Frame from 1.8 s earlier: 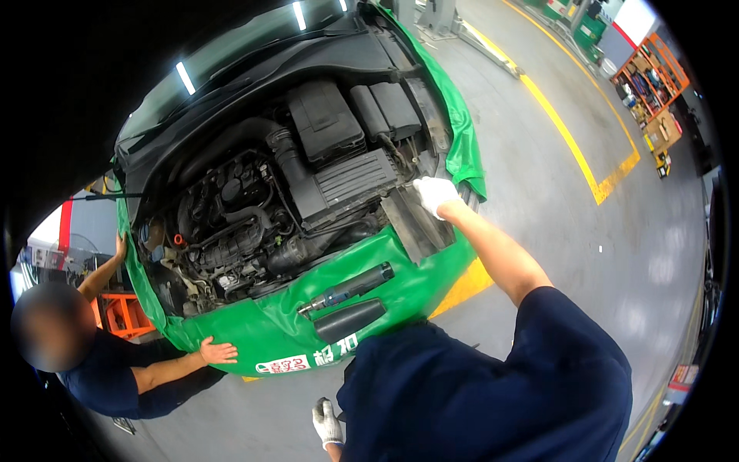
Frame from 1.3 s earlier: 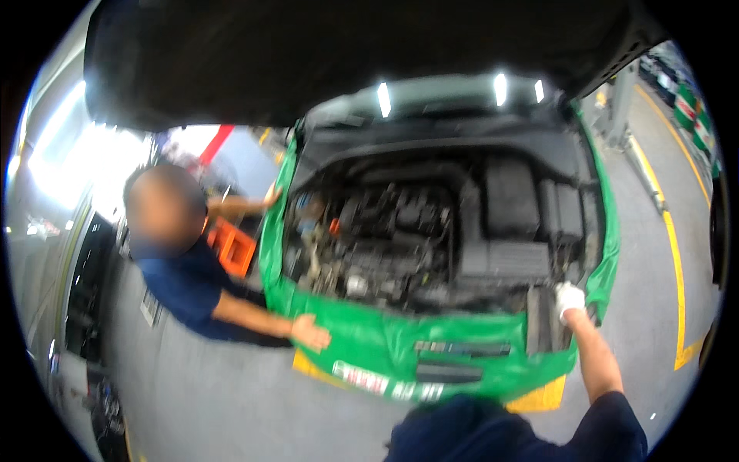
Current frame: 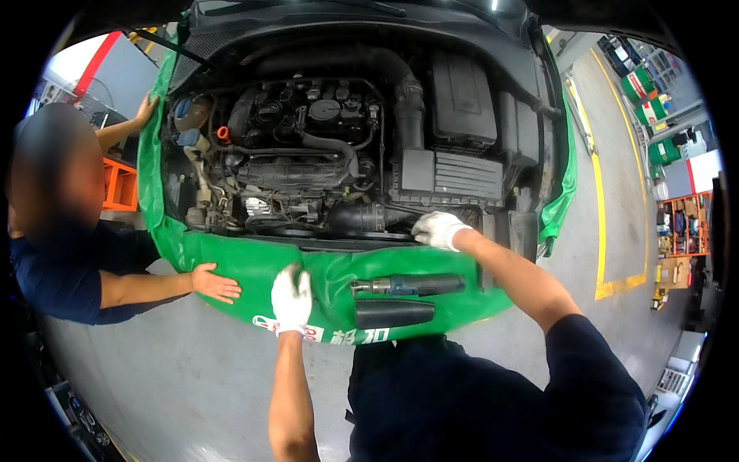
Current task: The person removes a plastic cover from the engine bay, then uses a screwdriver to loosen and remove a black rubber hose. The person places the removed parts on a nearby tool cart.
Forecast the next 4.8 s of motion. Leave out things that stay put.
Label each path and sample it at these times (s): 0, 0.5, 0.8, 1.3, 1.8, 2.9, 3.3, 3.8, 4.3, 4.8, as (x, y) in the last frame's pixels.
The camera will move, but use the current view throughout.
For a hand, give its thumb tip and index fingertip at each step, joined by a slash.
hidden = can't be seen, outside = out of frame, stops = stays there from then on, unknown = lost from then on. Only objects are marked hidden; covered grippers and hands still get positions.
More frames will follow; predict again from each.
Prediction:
curved black rubber hose: (358, 218) (381, 219) (356, 216) (352, 220) (357, 219) (356, 218) (354, 215) (351, 212) (353, 213) (359, 217)
left hand: (304, 277)/(295, 267) (386, 234)/(373, 200) (359, 228)/(344, 207) (359, 228)/(336, 209) (359, 226)/(337, 209) (353, 223)/(342, 209) (354, 230)/(344, 211) (355, 234)/(349, 213) (352, 228)/(347, 211) (351, 223)/(345, 211)
right hand: (417, 238)/(417, 233) (383, 231)/(383, 226) (380, 233)/(372, 213) (386, 228)/(360, 207) (383, 222)/(367, 202) (388, 226)/(380, 210) (389, 224)/(372, 208) (386, 226)/(377, 209) (388, 228)/(357, 206) (379, 219)/(361, 206)

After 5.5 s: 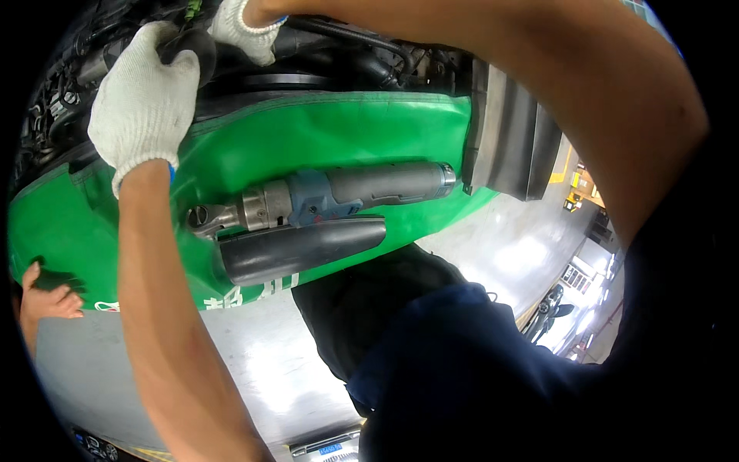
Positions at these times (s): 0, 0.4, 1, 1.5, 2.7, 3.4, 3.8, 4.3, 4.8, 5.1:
curved black rubber hose: (199, 53) (222, 41) (209, 53) hidden hidden hidden hidden hidden hidden hidden
left hand: (179, 53)/(166, 34) (183, 51)/(166, 31) (189, 37)/(170, 31) (232, 13)/(209, 36) (183, 429)/(188, 424) (91, 407)/(96, 401) (94, 413)/(99, 409) unknown
right hand: (259, 61)/(245, 47) (239, 64)/(230, 46) (259, 50)/(235, 40) (297, 55)/(282, 36) (233, 332)/(239, 303) unknown

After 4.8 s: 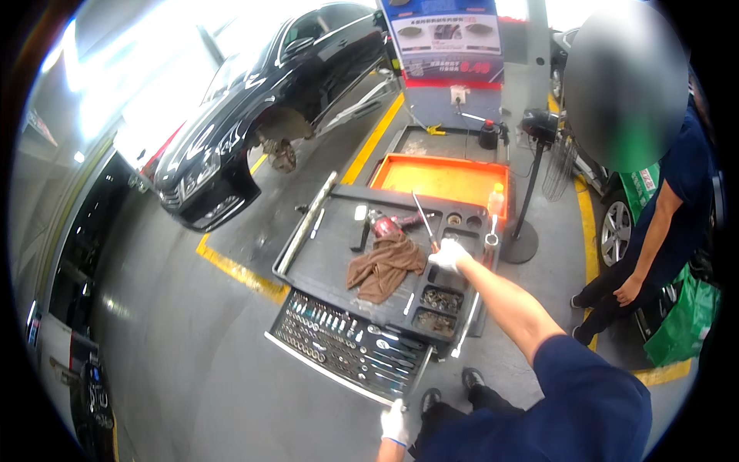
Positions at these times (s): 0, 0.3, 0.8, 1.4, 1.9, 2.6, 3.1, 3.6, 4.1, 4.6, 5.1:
long orange-handled screwdriver: (427, 226) (463, 299) (586, 450) hidden hidden hidden hidden hidden hidden hidden hidden
left hand: (398, 400)/(397, 401) (402, 373)/(394, 365) (649, 422)/(650, 414) unknown
right hand: (433, 255)/(441, 251) (492, 366)/(488, 347) outside unknown

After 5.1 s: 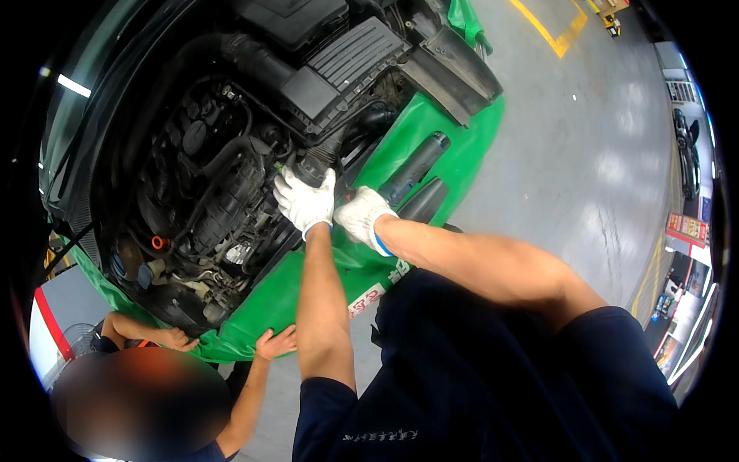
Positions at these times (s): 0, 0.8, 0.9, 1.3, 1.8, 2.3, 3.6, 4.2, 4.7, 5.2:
curved black rubber hose: (314, 163) (319, 161) (319, 161) (319, 161) (317, 165) (315, 166) (312, 172) stops
long orange-handled screwdriver: (346, 191) (345, 188) (347, 187) (353, 186) (332, 195) (328, 197) (362, 148) (361, 137) (360, 132) (373, 134)
left hand: (330, 174)/(280, 167) (323, 178)/(286, 160) (322, 178)/(285, 159) (322, 177)/(285, 160) (322, 180)/(285, 163) (321, 180)/(287, 165) (324, 192)/(292, 171) (325, 202)/(295, 182) (328, 194)/(302, 170) (331, 199)/(302, 179)
right hand: (339, 218)/(343, 209) (337, 223)/(352, 212) (341, 222)/(354, 210) (348, 221)/(361, 210) (318, 237)/(337, 213) (311, 222)/(329, 213) (400, 162)/(384, 153) (383, 139)/(373, 131) (386, 135)/(377, 131) (399, 137)/(386, 124)

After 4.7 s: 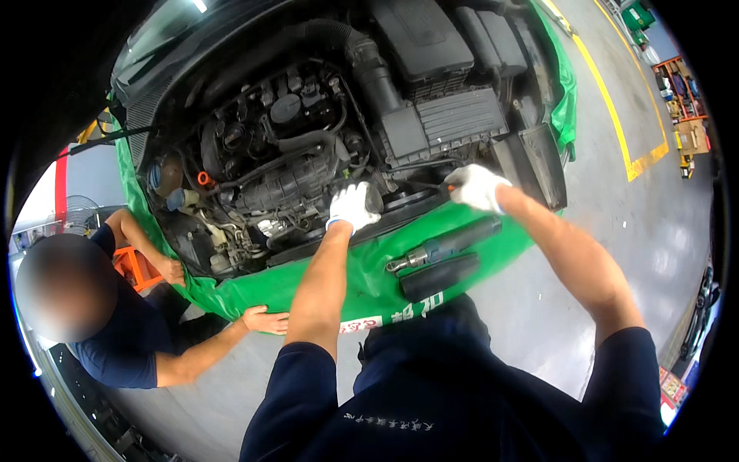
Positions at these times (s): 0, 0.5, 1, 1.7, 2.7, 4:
curved black rubber hose: (372, 194) (372, 198) (369, 195) (442, 318) (471, 344) (430, 368)
long orange-handled screwdriver: (433, 185) (443, 193) (459, 225) (557, 208) (493, 217) (493, 217)
left hand: (376, 219)/(364, 187) (378, 226)/(361, 195) (385, 221)/(351, 190) (402, 339)/(380, 306) (438, 391)/(413, 364) (389, 421)/(375, 396)
right hand: (453, 200)/(446, 190) (464, 209)/(458, 190) (491, 265)/(490, 234) (541, 279)/(542, 262) (524, 231)/(527, 217) (590, 154)/(582, 148)

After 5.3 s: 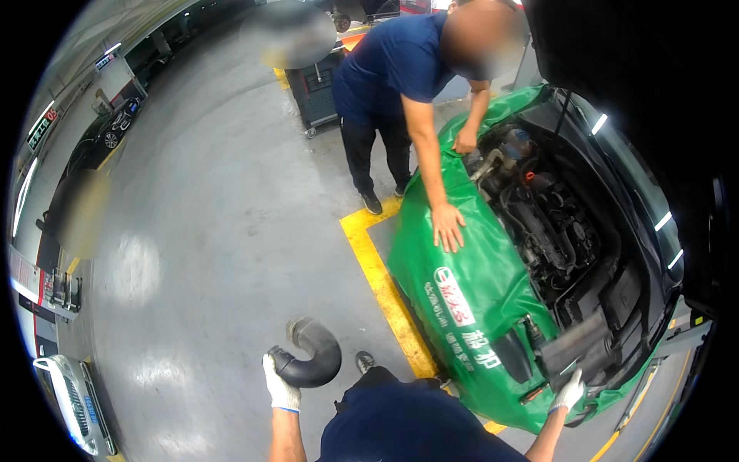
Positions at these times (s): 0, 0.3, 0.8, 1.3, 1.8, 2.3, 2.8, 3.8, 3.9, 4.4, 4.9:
curved black rubber hose: (321, 362) (325, 307) (307, 218) (283, 160) (306, 98) (322, 74) (343, 58) (375, 60) (374, 65) (357, 45) (357, 45)
ridged black plastic cover: (577, 349) (468, 296) (297, 188) (256, 150) (289, 88) (306, 65) (324, 44) (375, 54) (378, 56) (355, 37) (355, 37)
left hand: (264, 354)/(277, 348) (230, 299)/(261, 284) (230, 201)/(256, 197) (219, 150)/(237, 149) (261, 89)/(268, 87) (285, 63)/(290, 62) (290, 47)/(294, 49) (267, 109)/(267, 113) (269, 107)/(270, 112) (281, 110)/(282, 114) (292, 117)/(294, 122)
right hand: (580, 369)/(571, 371) (492, 310)/(488, 319) (336, 216)/(338, 227) (290, 160)/(291, 168) (312, 99)/(308, 105) (323, 74)/(320, 76) (339, 54)/(336, 55) (380, 57)/(379, 63) (383, 60)/(383, 66) (361, 38)/(360, 40) (301, 49)/(300, 53)

